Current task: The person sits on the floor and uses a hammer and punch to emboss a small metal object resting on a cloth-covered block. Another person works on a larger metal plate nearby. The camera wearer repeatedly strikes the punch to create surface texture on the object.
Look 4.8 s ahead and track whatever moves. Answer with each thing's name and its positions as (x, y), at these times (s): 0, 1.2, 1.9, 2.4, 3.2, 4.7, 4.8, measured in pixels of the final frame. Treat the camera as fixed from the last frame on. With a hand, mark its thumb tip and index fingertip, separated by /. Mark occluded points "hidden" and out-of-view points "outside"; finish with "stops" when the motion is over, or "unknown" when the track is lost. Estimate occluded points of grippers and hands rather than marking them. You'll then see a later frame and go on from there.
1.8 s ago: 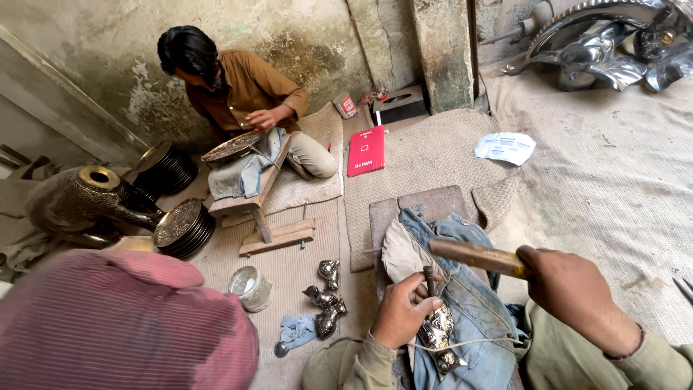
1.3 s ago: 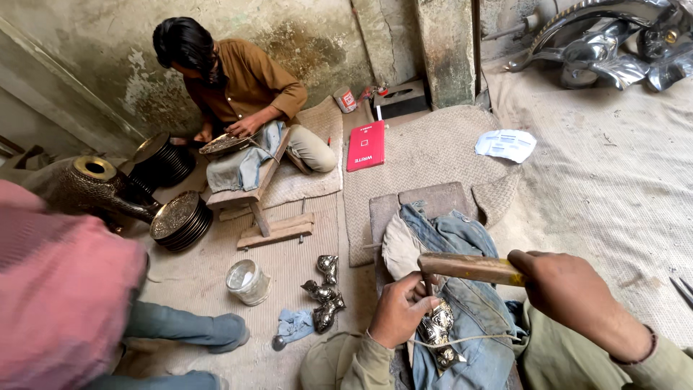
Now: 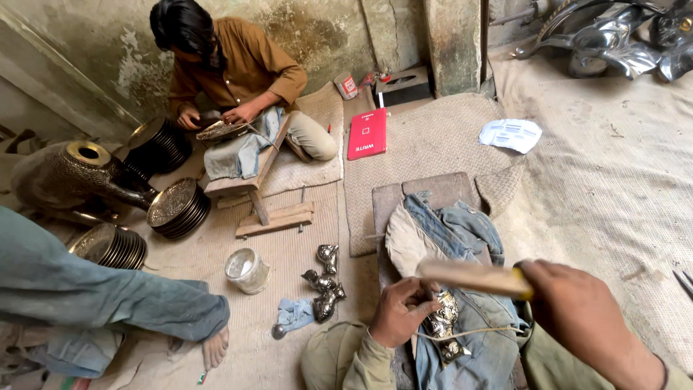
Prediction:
wooden mallet stick with yellow handle: (494, 281) (442, 372) (497, 297) (481, 283) (472, 273) (486, 266) (476, 253)
small steel punch: (430, 295) (410, 299) (406, 298) (404, 305) (407, 298) (413, 287) (412, 285)
left hand: (439, 307)/(435, 293) (416, 306)/(416, 290) (420, 299)/(407, 290) (419, 297)/(410, 295) (421, 295)/(410, 289) (429, 294)/(418, 286) (429, 294)/(418, 285)
right hand: (531, 294)/(521, 266) (462, 366)/(460, 344) (519, 327)/(507, 275) (514, 304)/(468, 255) (498, 292)/(455, 249) (511, 278)/(471, 241) (509, 274)/(471, 235)

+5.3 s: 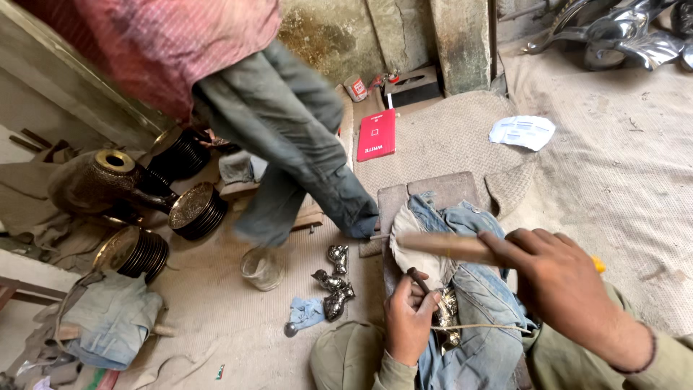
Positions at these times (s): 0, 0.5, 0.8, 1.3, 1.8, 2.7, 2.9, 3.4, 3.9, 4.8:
wooden mallet stick with yellow handle: (487, 251) (495, 261) (493, 246) (501, 263) (497, 245) (512, 263) (513, 272) (501, 267) (470, 274) (481, 271)
small steel punch: (420, 283) (424, 285) (423, 285) (425, 286) (427, 284) (431, 282) (435, 283) (404, 285) (412, 296) (419, 291)
left hand: (438, 293)/(429, 280) (439, 296)/(430, 285) (438, 296)/(431, 282) (440, 297)/(431, 284) (442, 300)/(435, 283) (444, 298)/(440, 277) (448, 298)/(441, 284) (418, 289)/(409, 275) (425, 294)/(417, 291) (429, 294)/(420, 295)
right hand: (523, 276)/(477, 235) (522, 274)/(482, 233) (532, 279)/(488, 234) (530, 269)/(492, 236) (534, 274)/(494, 240) (538, 272)/(501, 241) (543, 282)/(505, 245) (512, 301)/(512, 275) (506, 291)/(479, 250) (506, 281)/(485, 255)

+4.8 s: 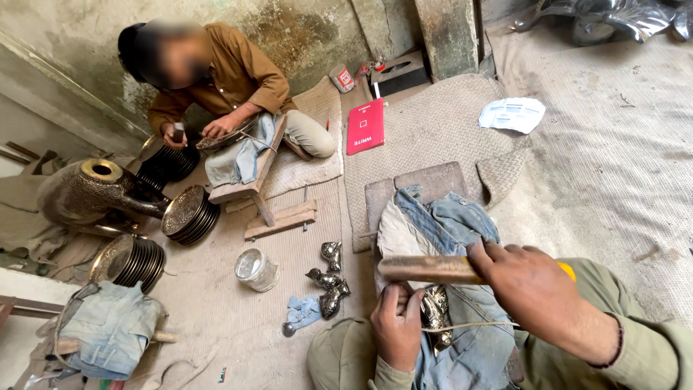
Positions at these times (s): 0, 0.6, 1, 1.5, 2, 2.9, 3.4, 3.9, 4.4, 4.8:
wooden mallet stick with yellow handle: (468, 270) (464, 271) (470, 273) (470, 274) (451, 262) (450, 264) (449, 268) (443, 272) (443, 275) (480, 275)
small steel punch: (409, 290) (411, 292) (410, 292) (412, 295) (408, 289) (408, 293) (411, 299) (413, 302) (417, 304) (421, 295)
left hand: (419, 293)/(410, 295) (421, 294)/(412, 292) (420, 293)/(411, 295) (421, 293)/(412, 297) (420, 295)/(410, 283) (423, 295)/(413, 289) (425, 299)/(414, 298) (427, 303)/(417, 300) (427, 306)/(418, 300) (436, 307)/(429, 293)
right hand: (493, 279)/(471, 253) (498, 283)/(472, 248) (497, 284)/(476, 252) (495, 282)/(475, 257) (483, 273)/(464, 248) (479, 260)/(457, 247) (474, 265)/(451, 249) (468, 265)/(448, 253) (469, 268)/(449, 256) (520, 287)/(498, 266)

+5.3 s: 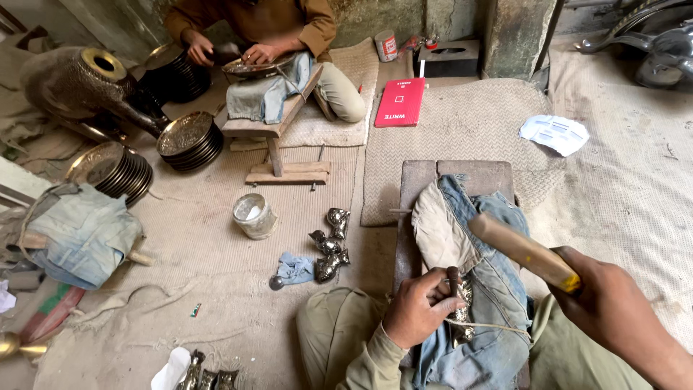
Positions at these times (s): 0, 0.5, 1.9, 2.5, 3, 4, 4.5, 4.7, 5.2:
wooden mallet stick with yellow handle: (535, 258) (518, 266) (521, 278) (511, 282) (462, 319) (517, 293) (536, 261) (545, 265) (535, 257)
small steel punch: (454, 284) (452, 281) (446, 291) (442, 294) (439, 262) (433, 255) (449, 260) stops
shiny engraved metal figurine: (461, 312) (461, 312) (461, 312) (461, 312) (460, 293) (470, 307) stops
left hand: (463, 301)/(457, 284) (458, 299)/(458, 280) (456, 305)/(453, 297) (454, 307)/(451, 294) (443, 278)/(447, 265) (449, 265)/(445, 250) (463, 272)/(457, 247) (467, 271)/(457, 263) (467, 272)/(458, 254)
right hand: (556, 290)/(547, 262) (564, 287)/(548, 257) (569, 285)/(551, 261) (558, 301)/(544, 270) (476, 339)/(480, 321) (500, 318)/(517, 298) (566, 296)/(558, 241) (575, 287)/(538, 233) (583, 296)/(538, 242)

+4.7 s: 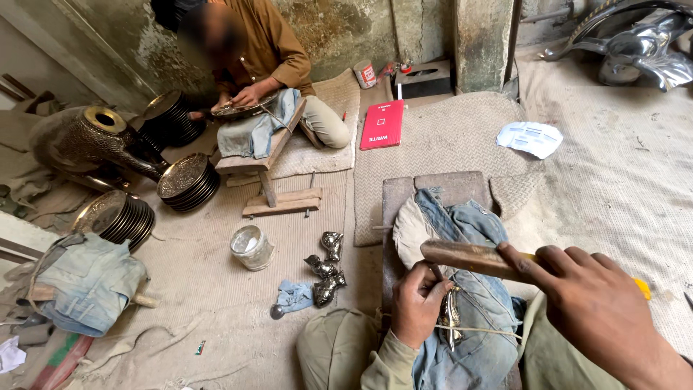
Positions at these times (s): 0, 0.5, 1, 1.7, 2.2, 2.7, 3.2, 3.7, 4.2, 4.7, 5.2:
wooden mallet stick with yellow handle: (518, 268) (509, 260) (522, 265) (509, 256) (518, 266) (522, 259) (537, 264) (524, 283) (538, 292) (550, 282) (536, 284)
small steel punch: (437, 274) (437, 270) (435, 273) (438, 271) (437, 276) (436, 281) (432, 283) (433, 288) (432, 292) (461, 286) (458, 287)
left hand: (452, 280)/(441, 273) (451, 282)/(440, 265) (447, 281)/(438, 262) (451, 283)/(440, 273) (450, 284)/(441, 271) (450, 292)/(441, 281) (447, 295)/(440, 283) (448, 295)/(436, 294) (442, 295)/(435, 291) (466, 301)/(468, 280) (467, 304)/(467, 280)
right hand: (549, 286)/(506, 237) (560, 293)/(510, 246) (557, 286)/(507, 239) (554, 284)/(506, 241) (553, 286)/(515, 239) (562, 299)/(526, 248) (566, 294)/(553, 245) (561, 306)/(530, 260) (558, 317)/(554, 268) (568, 317)/(566, 286) (572, 315)/(566, 275)

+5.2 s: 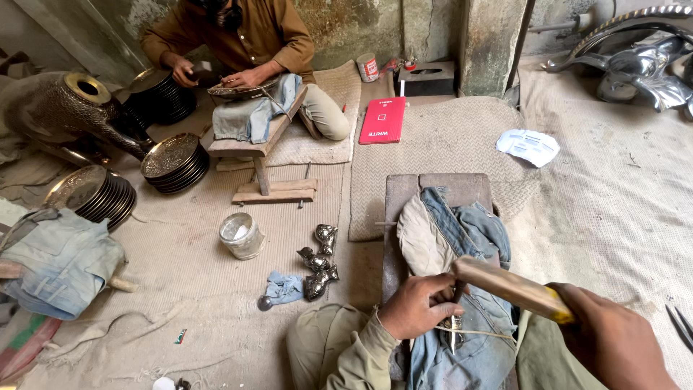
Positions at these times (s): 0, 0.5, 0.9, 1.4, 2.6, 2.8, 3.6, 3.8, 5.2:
wooden mallet stick with yellow handle: (528, 295) (554, 285) (542, 290) (520, 291) (508, 260) (502, 273) (509, 253) (512, 252) (508, 273)
small steel punch: (457, 294) (455, 295) (448, 295) (443, 294) (441, 285) stops
left hand: (464, 311)/(466, 287) (460, 313)/(461, 292) (455, 311)/(455, 295) (448, 310)/(447, 298) (453, 301)/(450, 280) (453, 303)/(450, 284) (451, 302)/(452, 282) (451, 303)/(450, 286) (451, 305)/(451, 288)
right hand: (562, 328)/(558, 288) (571, 326)/(562, 287) (565, 320)/(553, 281) (569, 317)/(553, 282) (528, 281)/(518, 251) (535, 283)/(518, 256) (539, 282)/(524, 251) (537, 284)/(526, 255) (550, 290)/(537, 265)

